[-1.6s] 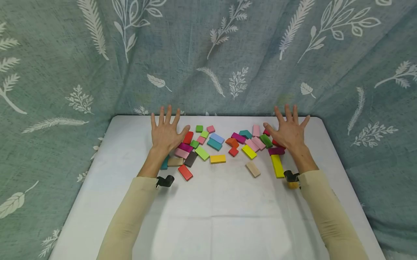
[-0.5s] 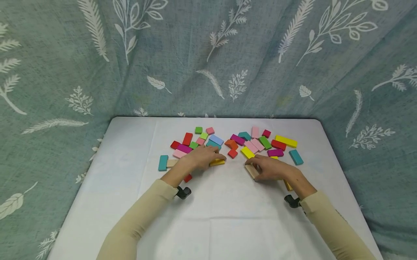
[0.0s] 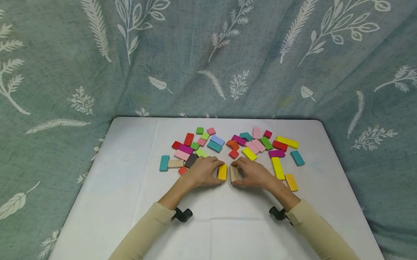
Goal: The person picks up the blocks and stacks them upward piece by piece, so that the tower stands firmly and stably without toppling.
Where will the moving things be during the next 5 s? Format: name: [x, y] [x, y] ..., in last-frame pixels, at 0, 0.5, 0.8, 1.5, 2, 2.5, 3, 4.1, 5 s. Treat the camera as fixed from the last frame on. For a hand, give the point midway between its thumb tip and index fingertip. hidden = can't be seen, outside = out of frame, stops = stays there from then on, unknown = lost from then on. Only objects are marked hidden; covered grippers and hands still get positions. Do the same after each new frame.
lime green rectangular block: [201, 153] [201, 153] [201, 153] [202, 155] [203, 156] [210, 172] [214, 174] stops
short yellow rectangular block: [250, 154] [250, 154] [250, 154] [249, 155] [248, 155] [242, 172] [238, 175] stops
left hand: [216, 172] [216, 175] [216, 175] [198, 155] [196, 155] [204, 172] [208, 174] stops
right hand: [225, 174] [220, 175] [220, 175] [236, 158] [239, 157] [232, 173] [228, 176] [228, 177] [242, 147]

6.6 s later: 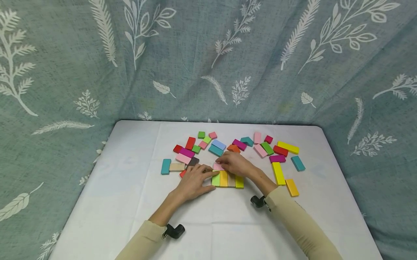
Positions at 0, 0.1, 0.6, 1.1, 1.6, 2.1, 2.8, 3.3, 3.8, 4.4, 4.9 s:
pink rectangular block: [261, 150] [261, 150] [261, 150] [259, 149] [257, 150] [255, 153] [234, 168] stops
right hand: [210, 165] [210, 164] [214, 161] [249, 149] [249, 149] [245, 151] [225, 166] [224, 166] [230, 154] [248, 138] [243, 137]

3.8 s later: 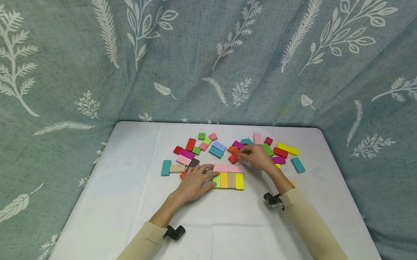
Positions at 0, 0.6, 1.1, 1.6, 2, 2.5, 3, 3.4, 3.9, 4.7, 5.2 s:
pink rectangular block: [257, 139] [255, 137] [250, 137] [227, 188] [223, 196] [222, 194] stops
right hand: [231, 155] [248, 139] [244, 138] [222, 186] [219, 195] [217, 194] [216, 191] [218, 189] [244, 169] [234, 146] [235, 148]

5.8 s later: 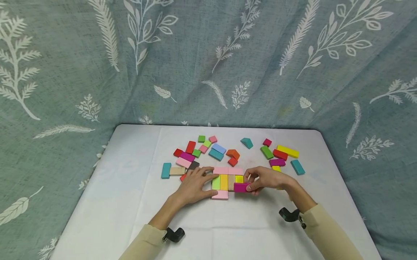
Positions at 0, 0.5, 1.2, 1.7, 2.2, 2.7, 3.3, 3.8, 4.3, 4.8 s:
magenta rectangular block: [241, 188] [240, 197] [236, 195] stops
green rectangular block: [267, 152] [267, 152] [267, 152] [264, 150] [262, 151] [237, 165] [222, 181] stops
right hand: [237, 185] [238, 193] [234, 191] [253, 158] [256, 152] [228, 162] [213, 177] [211, 176] [212, 176] [231, 169]

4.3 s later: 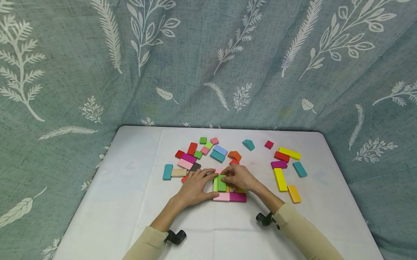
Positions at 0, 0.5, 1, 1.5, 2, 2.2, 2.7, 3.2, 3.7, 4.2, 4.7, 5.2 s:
magenta rectangular block: [279, 165] [279, 165] [276, 165] [277, 165] [258, 166] [245, 177] [238, 184] stops
long yellow block: [281, 180] [281, 180] [281, 180] [281, 180] [281, 180] [281, 180] [281, 180] [281, 180] [281, 180] [281, 180] [272, 178] [242, 175]
right hand: [213, 178] [233, 171] [267, 162] [269, 165] [247, 164] [235, 171] [230, 178] [230, 179] [231, 181] [262, 174] [268, 176] [238, 177]

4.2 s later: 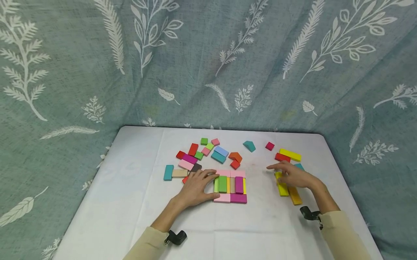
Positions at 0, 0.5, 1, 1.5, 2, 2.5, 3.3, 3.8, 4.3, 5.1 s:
long yellow block: [282, 185] [275, 179] [244, 175] [231, 179] stops
long yellow block: [291, 155] [291, 155] [291, 155] [291, 155] [291, 155] [291, 155] [290, 154] [284, 148] [236, 178] [231, 186]
right hand: [263, 175] [269, 178] [239, 178] [228, 181] [228, 181] [250, 163] [284, 157] [278, 151] [233, 179] [226, 188]

